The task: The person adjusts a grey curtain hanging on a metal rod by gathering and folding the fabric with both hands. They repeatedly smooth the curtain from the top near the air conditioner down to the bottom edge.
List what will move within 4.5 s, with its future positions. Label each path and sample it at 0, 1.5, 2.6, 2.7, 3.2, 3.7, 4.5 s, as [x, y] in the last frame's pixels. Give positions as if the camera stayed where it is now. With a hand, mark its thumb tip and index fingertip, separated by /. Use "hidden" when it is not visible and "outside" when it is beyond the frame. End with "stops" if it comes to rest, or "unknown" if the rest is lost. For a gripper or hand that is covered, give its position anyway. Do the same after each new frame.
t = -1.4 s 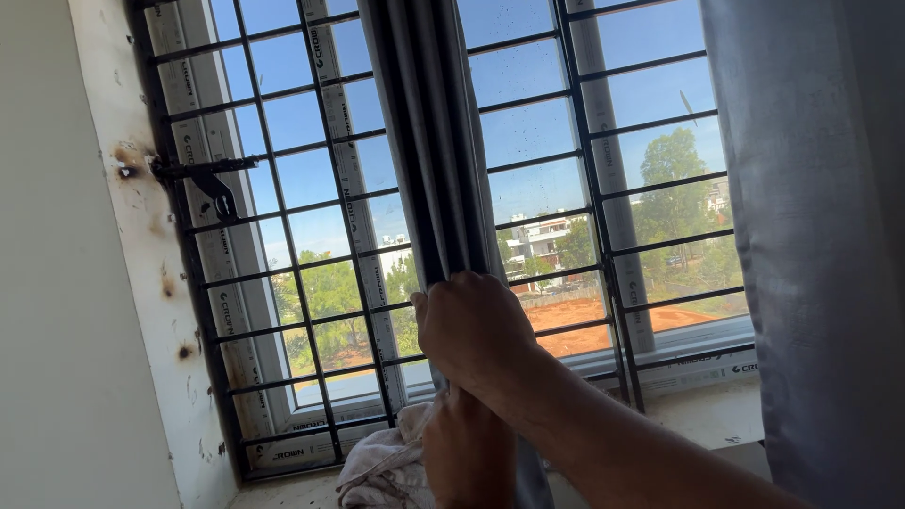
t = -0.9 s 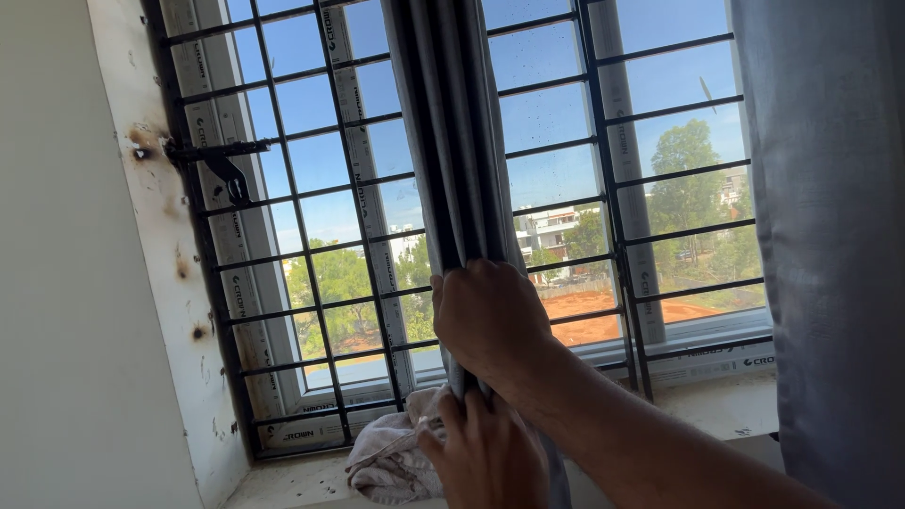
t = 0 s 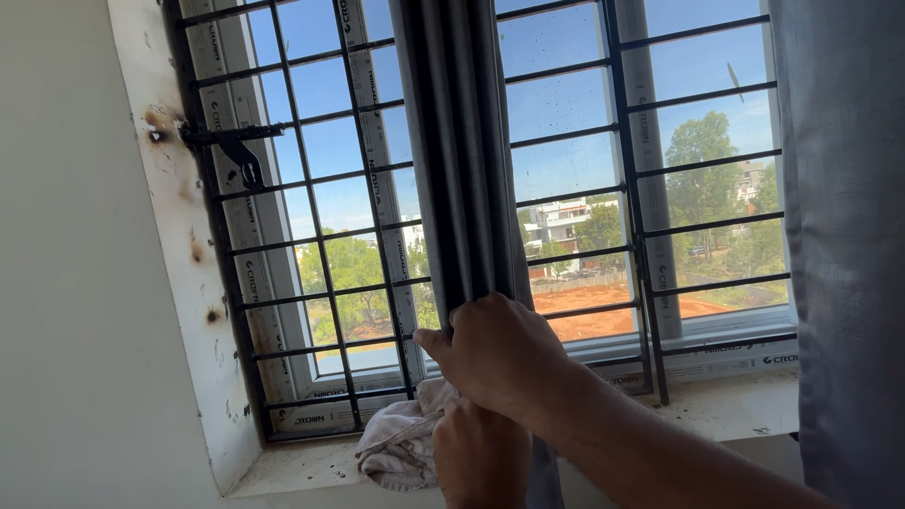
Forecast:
grey curtain: [467, 191] [476, 204] [471, 217] [473, 217] [487, 215] [485, 216] [484, 225]
left hand: [503, 410]/[489, 414] [513, 457]/[498, 448] [515, 466]/[501, 463] [510, 458]/[496, 451] [524, 453]/[513, 448] [536, 444]/[492, 416] [525, 479]/[517, 480]
right hand: [421, 339]/[473, 373] [444, 408]/[485, 430] [436, 433]/[487, 429] [431, 427]/[485, 429] [462, 347]/[492, 379] [457, 387]/[489, 422] [432, 366]/[483, 368]

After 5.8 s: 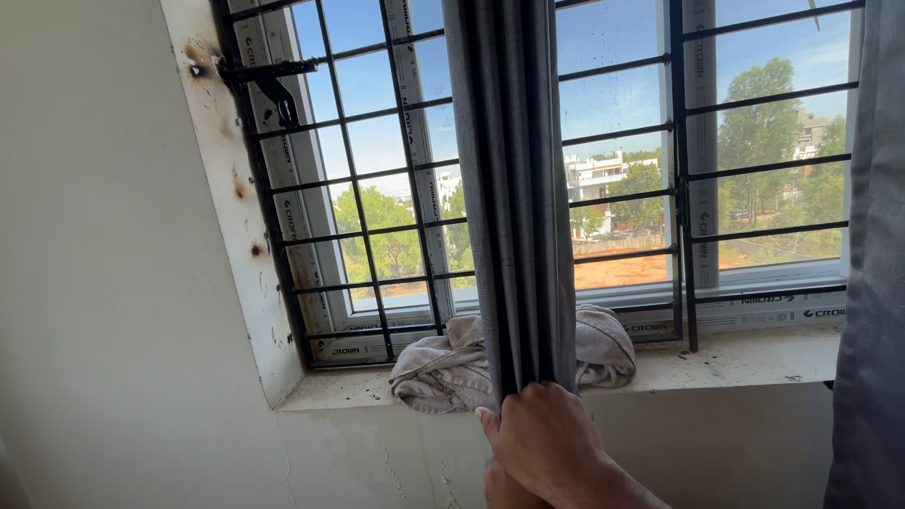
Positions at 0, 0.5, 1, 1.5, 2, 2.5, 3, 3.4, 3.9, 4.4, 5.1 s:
grey curtain: [515, 173] [514, 184] [518, 213] [517, 236] [511, 244] [514, 253] [517, 264] [514, 272] [509, 284] stops
right hand: [478, 410]/[522, 439] [463, 418]/[520, 429] [473, 395]/[513, 379] [471, 443]/[515, 424] [456, 402]/[500, 383] [477, 430]/[511, 473] [481, 436]/[507, 465] [481, 448]/[507, 471] [472, 474]/[506, 483] [465, 472]/[504, 484] [455, 500]/outside

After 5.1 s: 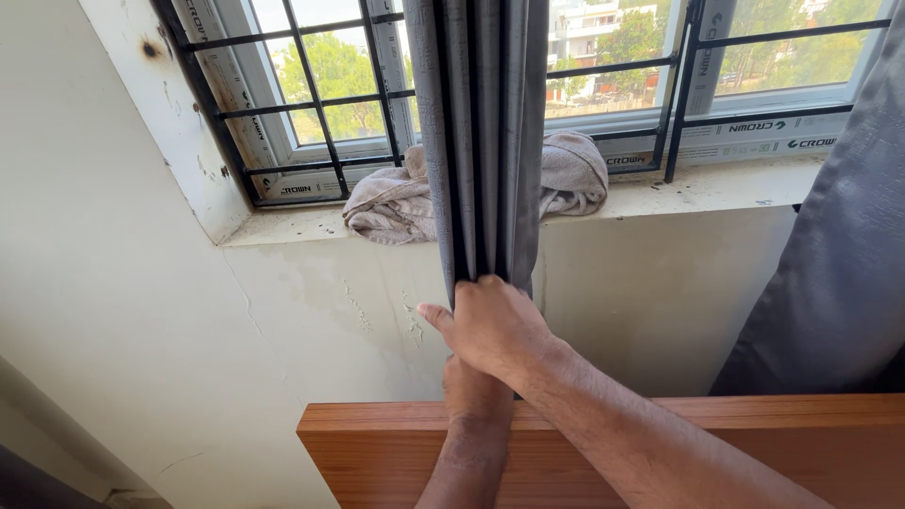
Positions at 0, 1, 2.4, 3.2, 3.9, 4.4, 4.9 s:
grey curtain: [481, 99] [477, 102] [480, 90] [485, 85] [469, 85] [476, 86] [480, 97]
left hand: [504, 354]/[495, 342] [501, 348]/[483, 343] [483, 346]/[466, 313] [498, 297]/[477, 295] [462, 298]/[459, 290] [463, 307]/[458, 289] [469, 312]/[465, 291]
right hand: [422, 316]/[468, 324] [414, 370]/[469, 359] [458, 373]/[465, 356] [448, 352]/[446, 307] [466, 420]/[475, 401] [479, 368]/[487, 329] [483, 376]/[487, 366]

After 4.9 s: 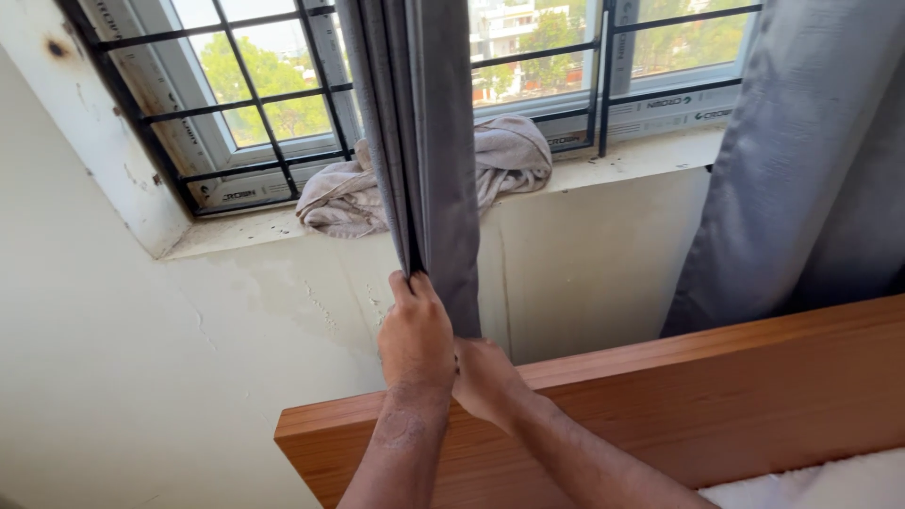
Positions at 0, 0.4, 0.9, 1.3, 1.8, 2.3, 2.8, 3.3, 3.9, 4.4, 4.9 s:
grey curtain: [414, 99] [414, 94] [413, 80] [422, 58] [424, 22] [422, 6] outside outside outside outside outside
left hand: [422, 309]/[417, 289] [427, 309]/[421, 291] [447, 319]/[412, 277] [455, 237]/[422, 211] [458, 168]/[408, 135] [429, 126]/[395, 96] [446, 115]/[390, 38] [479, 110]/[442, 74] [483, 72]/[385, 7] [452, 32]/outside outside
right hand: [442, 370]/[445, 360] [445, 396]/[444, 384] [470, 261]/[444, 251] [489, 204]/[468, 238] [516, 102]/[459, 116] [504, 54]/[459, 49] [461, 68]/[455, 82] outside/[426, 4] outside/[419, 8] outside outside

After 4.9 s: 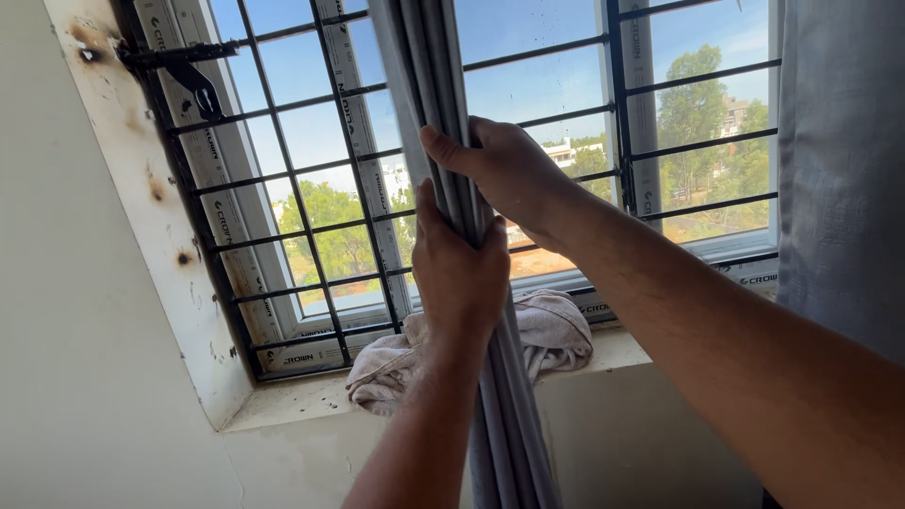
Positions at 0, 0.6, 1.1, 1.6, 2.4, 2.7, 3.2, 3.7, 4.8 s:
grey curtain: [460, 198] [464, 160] [461, 188] [465, 221] [483, 189] [489, 195] [500, 161] [487, 41] [455, 38]
left hand: [494, 222]/[440, 189] [492, 190]/[446, 156] [495, 238]/[475, 221] [501, 298]/[488, 291] [515, 286]/[492, 274] [523, 273]/[496, 263] [530, 260]/[503, 241] [506, 219]/[495, 222] [470, 62]/[469, 86]
right hand: [427, 133]/[436, 157] [421, 90]/[448, 101] [463, 134]/[491, 177] [467, 195]/[495, 234] [484, 212]/[522, 255] [487, 228]/[510, 262] [493, 201]/[524, 230] [469, 69]/[514, 129] [486, 105]/[489, 97]

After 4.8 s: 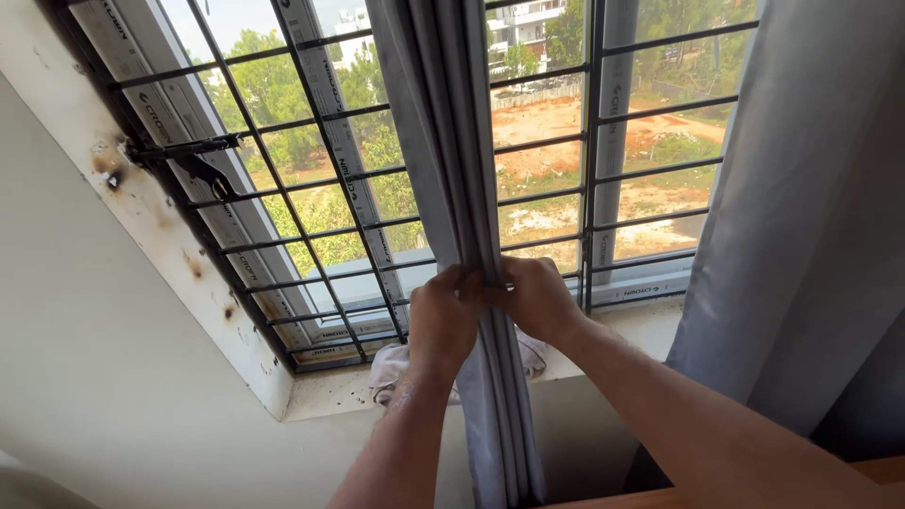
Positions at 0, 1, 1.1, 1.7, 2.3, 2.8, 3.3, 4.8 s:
grey curtain: [460, 233] [457, 257] [458, 265] [447, 235] [450, 202] [460, 248] [451, 222] [440, 154]
left hand: [475, 274]/[471, 273] [452, 279]/[426, 240] [449, 282]/[430, 240] [466, 254]/[434, 235] [452, 220]/[410, 181] [446, 147]/[422, 131] [422, 89]/[388, 61] [432, 20]/outside
right hand: [484, 288]/[484, 271] [474, 280]/[475, 245] [472, 287]/[471, 254] [478, 279]/[468, 264] [463, 256]/[459, 216] [458, 188]/[452, 159] [450, 146]/[454, 75] [444, 61]/outside

